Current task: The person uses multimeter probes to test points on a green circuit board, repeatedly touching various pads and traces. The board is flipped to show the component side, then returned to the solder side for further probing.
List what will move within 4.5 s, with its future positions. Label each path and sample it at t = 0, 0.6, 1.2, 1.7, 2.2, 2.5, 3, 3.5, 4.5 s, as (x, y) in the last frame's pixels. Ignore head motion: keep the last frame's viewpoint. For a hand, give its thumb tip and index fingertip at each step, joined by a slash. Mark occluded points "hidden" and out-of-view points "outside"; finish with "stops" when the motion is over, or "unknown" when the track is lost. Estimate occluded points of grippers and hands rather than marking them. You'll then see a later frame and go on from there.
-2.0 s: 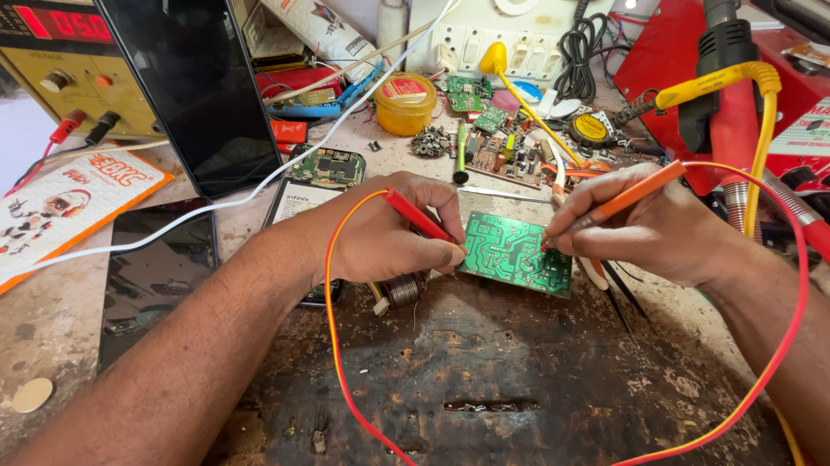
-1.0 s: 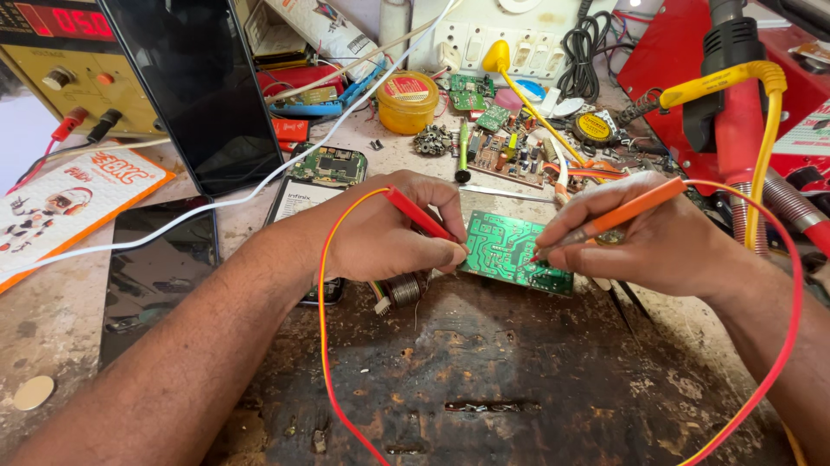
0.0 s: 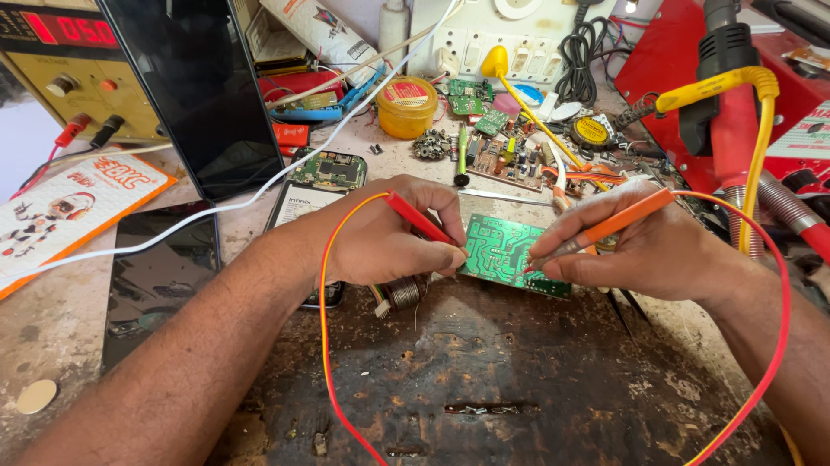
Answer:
green circuit board: (515, 255) (515, 255) (515, 255) (515, 255) (515, 255) (518, 258) (515, 216) (527, 218) (530, 216)
red test probe: (423, 223) (423, 222) (423, 223) (423, 223) (423, 223) (427, 225) (403, 166) (417, 181) (412, 180)
orange test probe with LED: (610, 225) (618, 212) (609, 230) (604, 232) (601, 231) (624, 215) (616, 209) (613, 192) (612, 190)
left hand: (454, 267)/(449, 255) (459, 266)/(450, 253) (459, 266)/(452, 253) (457, 268)/(451, 253) (456, 269)/(450, 255) (457, 267)/(449, 254) (467, 184)/(457, 180) (469, 195)/(458, 191) (469, 172)/(460, 193)
right hand: (548, 276)/(538, 253) (547, 251)/(551, 239) (558, 246)/(540, 240) (555, 252)/(534, 242) (551, 247)/(531, 238) (555, 214)/(532, 209) (555, 222)/(555, 210) (567, 191)/(562, 183) (564, 184)/(556, 178)

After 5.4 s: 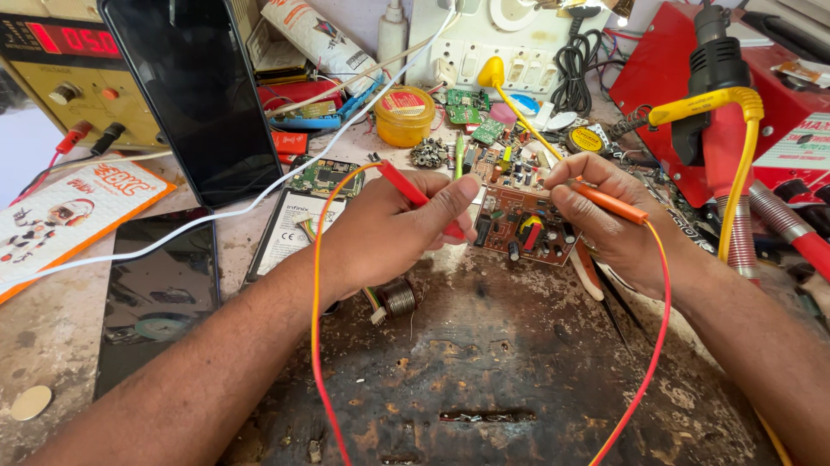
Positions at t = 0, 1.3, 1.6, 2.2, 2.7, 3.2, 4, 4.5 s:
green circuit board: (524, 224) (513, 204) (503, 207) (504, 214) (503, 220) (487, 252) stops
red test probe: (415, 195) (435, 182) (437, 184) (459, 217) (441, 200) (387, 177) (425, 185) (446, 231)
orange test probe with LED: (602, 199) (631, 241) (617, 240) (617, 205) (615, 205) (575, 227) (646, 203) (622, 243)
left hand: (469, 184)/(465, 231) (492, 252)/(475, 176) (502, 249)/(478, 169) (493, 280)/(487, 152) (482, 224)/(460, 120) (441, 151)/(446, 212) (480, 215)/(482, 205) (478, 253)/(477, 244)
right hand: (556, 196)/(550, 193) (547, 243)/(564, 211) (541, 260)/(558, 213) (555, 222)/(565, 181) (561, 211)/(566, 186) (534, 238)/(538, 221) (594, 190)/(565, 181) (566, 262)/(566, 247)

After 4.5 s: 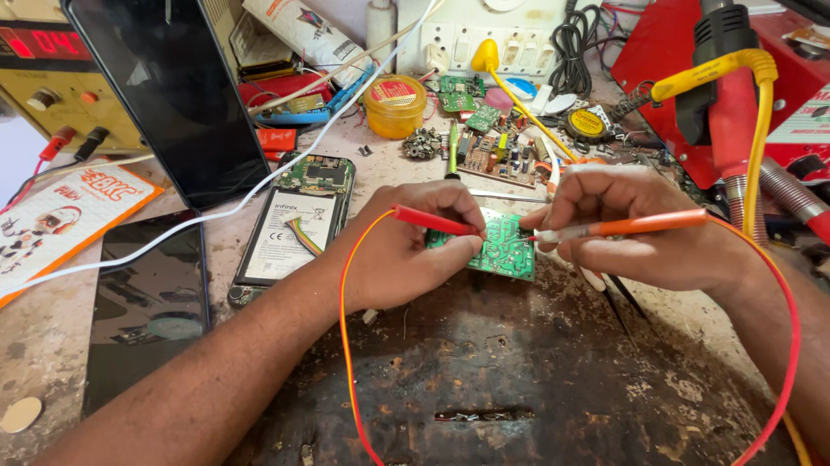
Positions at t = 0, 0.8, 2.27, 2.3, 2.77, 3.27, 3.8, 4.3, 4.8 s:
orange test probe with LED: (625, 227) (613, 219) (605, 204) (605, 204) (605, 205) (620, 190) (619, 189) stops
right hand: (567, 249)/(565, 234) (554, 242)/(544, 233) (551, 231)/(547, 227) (551, 231)/(547, 227) (554, 231)/(550, 226) (561, 221)/(567, 215) (562, 220)/(558, 212) (561, 223)/(560, 215) (556, 227)/(557, 218)

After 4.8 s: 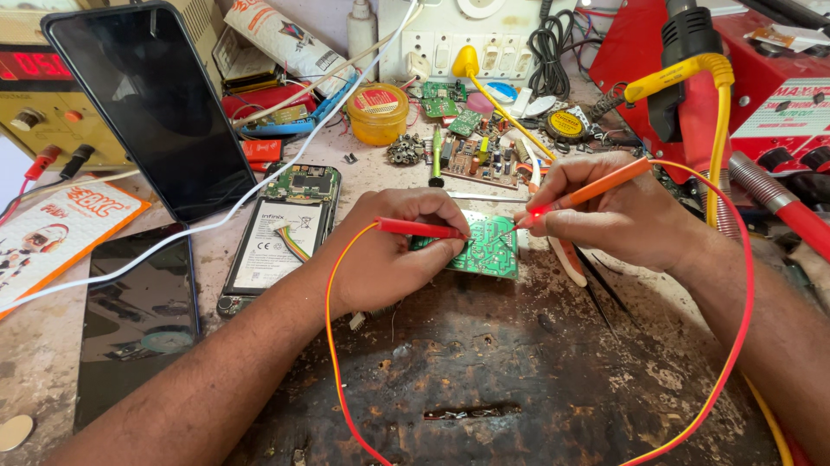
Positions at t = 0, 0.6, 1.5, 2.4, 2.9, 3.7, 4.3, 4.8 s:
orange test probe with LED: (591, 192) (591, 198) (576, 200) (580, 197) (583, 198) (585, 200) (583, 197) (577, 201)
right hand: (538, 227)/(539, 218) (540, 235)/(538, 228) (523, 228)/(519, 218) (530, 230)/(525, 219) (536, 231)/(532, 224) stops

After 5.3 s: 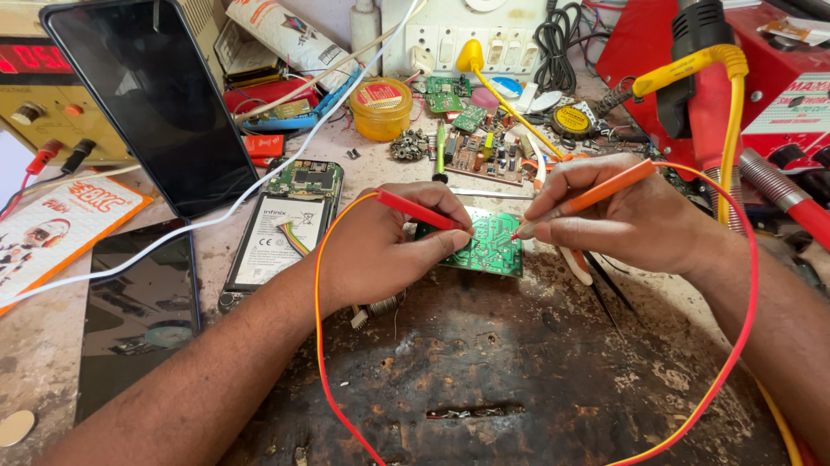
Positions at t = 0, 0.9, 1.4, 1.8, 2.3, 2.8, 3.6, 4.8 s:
orange test probe with LED: (591, 195) (596, 204) (594, 203) (591, 206) (588, 205) (586, 209) (585, 205) (578, 218)
right hand: (539, 236)/(534, 227) (538, 241)/(528, 234) (534, 238)/(527, 236) (533, 241)/(526, 237) (529, 237)/(523, 235) (529, 245)/(525, 238) (531, 244)/(525, 237) (529, 252)/(518, 242)

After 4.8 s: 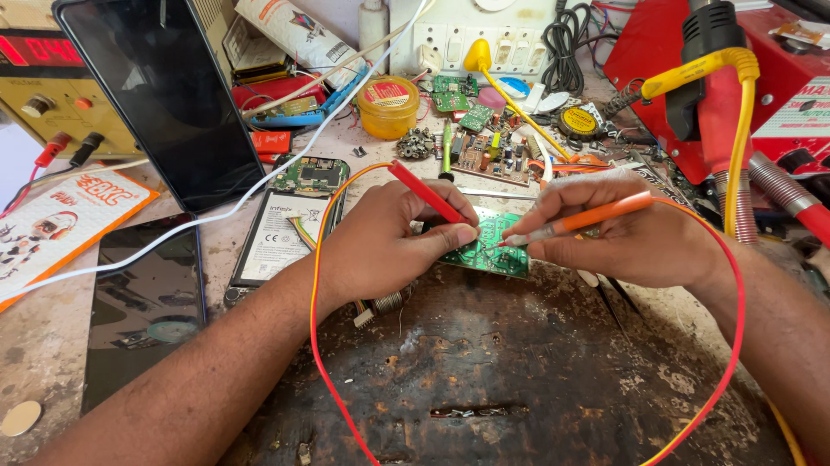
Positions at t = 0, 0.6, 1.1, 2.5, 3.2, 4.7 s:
orange test probe with LED: (585, 219) (596, 216) (593, 218) (606, 201) (597, 205) (590, 211)
right hand: (534, 252)/(523, 241) (546, 252)/(554, 233) (545, 248)/(552, 236) (563, 226)/(564, 230) (554, 233)/(554, 233) (555, 239)/(551, 233)

